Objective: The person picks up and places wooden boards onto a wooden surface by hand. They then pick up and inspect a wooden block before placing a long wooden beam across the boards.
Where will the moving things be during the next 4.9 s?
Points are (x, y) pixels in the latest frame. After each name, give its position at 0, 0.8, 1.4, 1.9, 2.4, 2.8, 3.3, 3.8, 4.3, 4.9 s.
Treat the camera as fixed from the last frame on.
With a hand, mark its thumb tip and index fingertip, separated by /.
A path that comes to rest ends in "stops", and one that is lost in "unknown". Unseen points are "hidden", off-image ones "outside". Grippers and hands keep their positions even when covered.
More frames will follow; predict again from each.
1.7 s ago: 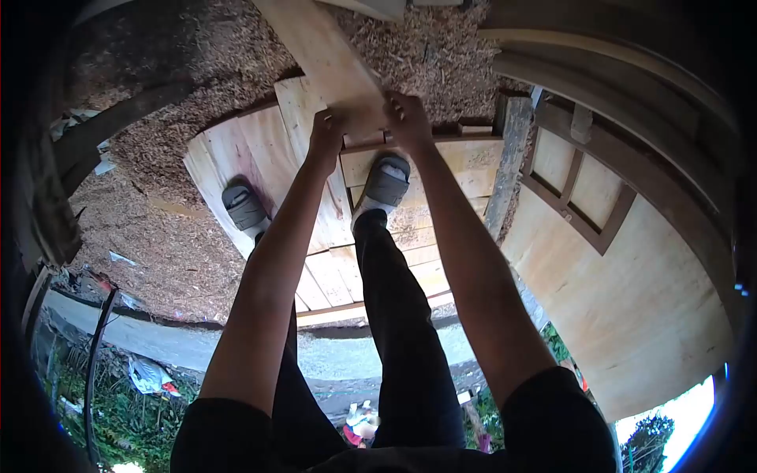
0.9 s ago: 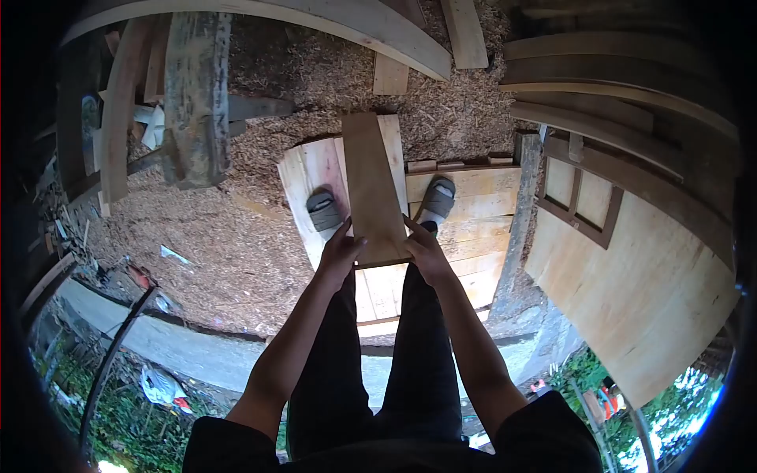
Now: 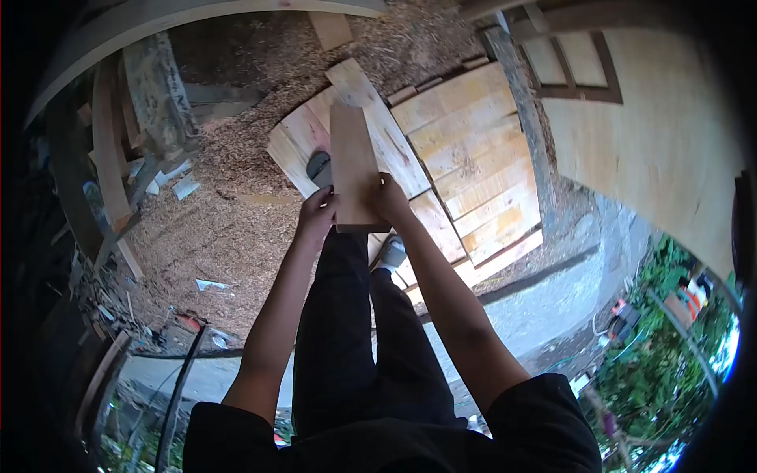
pale pinkish wooden board: (355, 163) (432, 326) (440, 319) (432, 307) (423, 297) (419, 293) (424, 290) (428, 289) (424, 289) (432, 307)
left hand: (340, 196)/(342, 190) (413, 328)/(413, 317) (413, 319)/(417, 308) (399, 305)/(405, 296) (395, 290)/(400, 280) (398, 284)/(406, 274) (414, 275)/(424, 268) (414, 274)/(424, 266) (412, 274)/(421, 265) (385, 335)/(390, 327)
right hand: (371, 183)/(380, 177) (427, 321)/(432, 315) (425, 320)/(432, 315) (410, 306)/(423, 303) (419, 303)/(428, 298) (421, 295)/(441, 291) (429, 292)/(443, 288) (428, 295)/(439, 288) (426, 295)/(437, 288) (419, 354)/(429, 348)

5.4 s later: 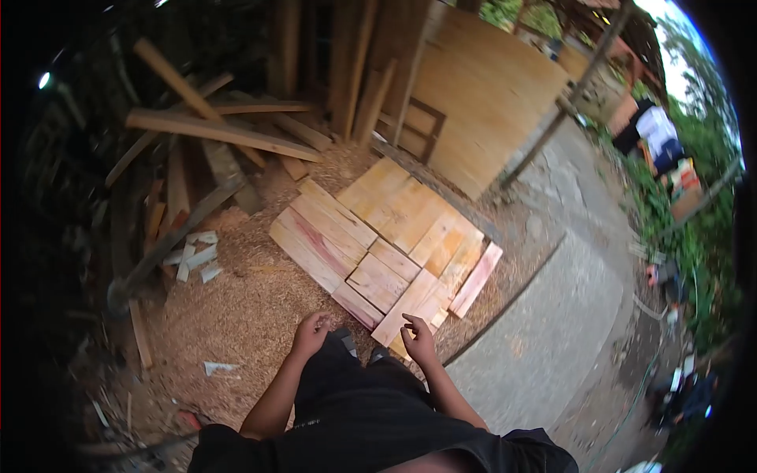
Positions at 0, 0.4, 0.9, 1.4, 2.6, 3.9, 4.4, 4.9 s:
left hand: (328, 322)/(328, 313) (261, 320)/(259, 310) (217, 263)/(217, 254) (212, 251)/(210, 242) (268, 86)/(267, 84) (252, 51)/(252, 52) (255, 70)/(254, 70) (256, 91)/(255, 89)
right hand: (401, 328)/(403, 314) (347, 299)/(344, 284) (282, 250)/(279, 236) (256, 216)/(252, 206) (314, 69)/(312, 64) (288, 35)/(285, 34) (271, 62)/(270, 62) (268, 103)/(268, 103)

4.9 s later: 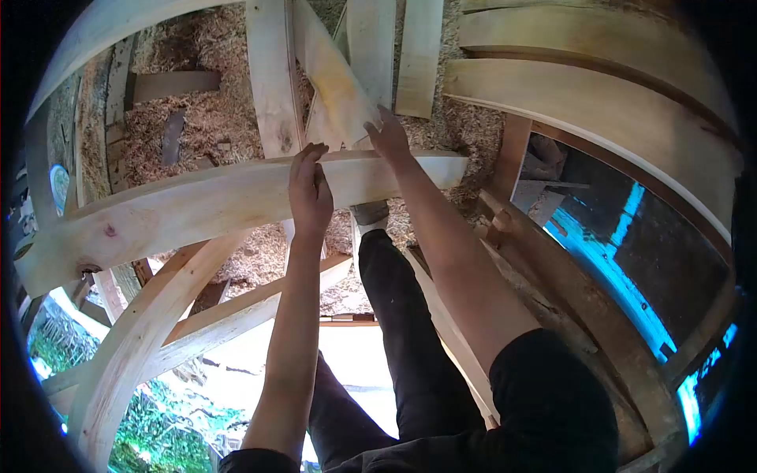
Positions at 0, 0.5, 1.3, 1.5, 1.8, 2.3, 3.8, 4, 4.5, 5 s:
pale wooden board with a yellow stain: (335, 80) (322, 63) (318, 94) (318, 92) (331, 60) (380, 198) outside (229, 467) outside (193, 452)
left hand: (318, 167)/(326, 150) (324, 246)/(326, 232) (322, 271)/(321, 259) (326, 260)/(325, 249) (343, 247)/(343, 236) (362, 278)/(358, 249) outside/(231, 470) outside/(225, 469) outside (192, 460)/(189, 453)
right hand: (369, 124)/(377, 108) (398, 129)/(397, 112) (332, 139)/(344, 132) (327, 133)/(335, 122) (350, 85)/(352, 79) (436, 264)/(427, 238) outside outside/(241, 471) outside (203, 460)/(207, 454)

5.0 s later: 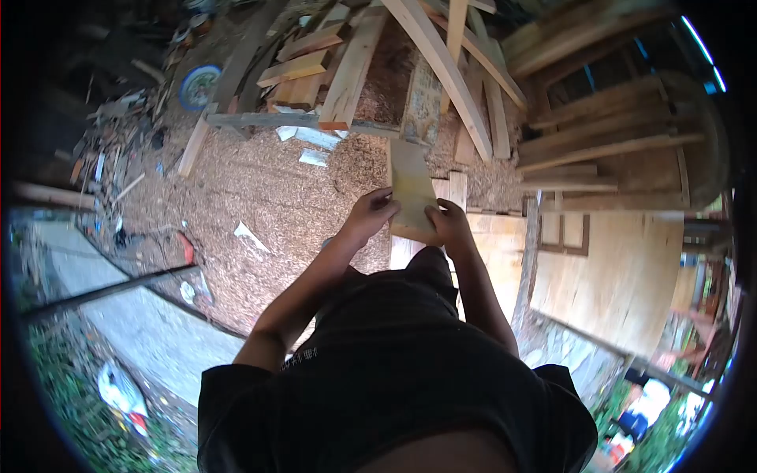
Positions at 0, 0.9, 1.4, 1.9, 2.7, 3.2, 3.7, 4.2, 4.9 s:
pale wooden board with a yellow stain: (412, 189) (370, 342) (387, 380) (424, 354) (438, 325) (426, 318) stops
left hand: (401, 207)/(400, 192) (356, 355)/(363, 345) (374, 393)/(382, 388) (415, 357)/(422, 350) (424, 326)/(431, 320) (403, 316)/(413, 313) (409, 318)/(410, 310) (406, 316)/(407, 311) (416, 324)/(417, 317)
right hand: (428, 209)/(433, 204) (367, 369)/(374, 366) (377, 402)/(382, 399) (418, 369)/(420, 370) (426, 333)/(430, 338) (409, 326)/(414, 330) (404, 323)/(411, 325) (395, 327)/(404, 326) (422, 363)/(422, 360)

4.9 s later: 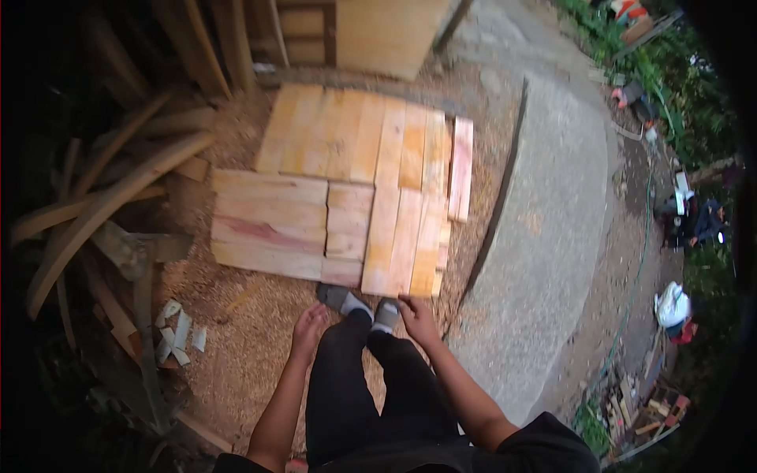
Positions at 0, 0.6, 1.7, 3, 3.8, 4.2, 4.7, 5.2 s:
left hand: (317, 314)/(317, 302) (235, 381)/(229, 356) (268, 366)/(259, 334) (169, 303)/(171, 282) (276, 257)/(273, 246) (340, 217)/(334, 208) (275, 177)/(252, 166) (194, 71)/(195, 73)
right hand: (400, 305)/(400, 299) (388, 348)/(387, 344) (447, 305)/(446, 299) (344, 281)/(349, 265) (381, 154)/(378, 146) (404, 116)/(398, 111) (356, 68)/(346, 66) outside

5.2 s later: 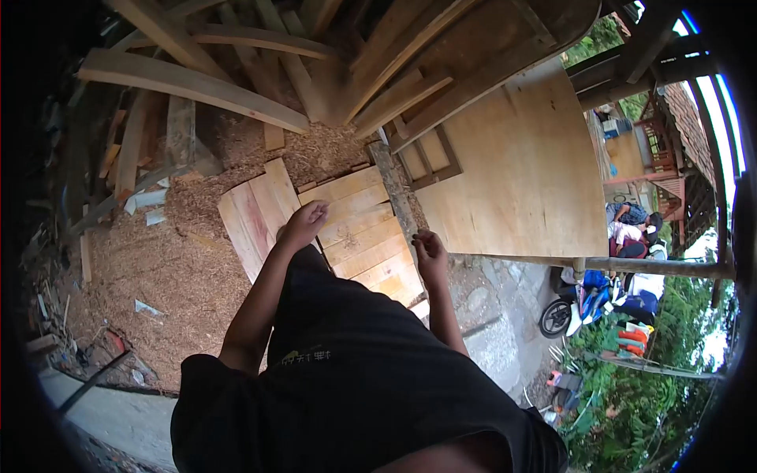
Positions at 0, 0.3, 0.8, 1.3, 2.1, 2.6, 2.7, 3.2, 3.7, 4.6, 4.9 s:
short yellowish wooden board: hidden hidden (295, 26) (295, 26) (295, 26) (297, 30) (297, 31) (303, 13) outside (313, 4) (323, 18)
left hand: (326, 215)/(326, 206) (340, 150)/(340, 145) (335, 83)/(334, 79) (325, 25)/(325, 23) (303, 8)/(301, 9) (298, 41)/(297, 44) (298, 42)/(297, 44) (301, 20)/(298, 24) outside outside (310, 4)/(309, 9)
right hand: (415, 240)/(417, 233) (426, 176)/(433, 167) (413, 71)/(411, 66) (385, 19)/(384, 15) (326, 7)/(325, 6) (308, 36)/(307, 35) (307, 37)/(307, 36) (311, 17)/(312, 20) outside outside (340, 2)/(333, 7)

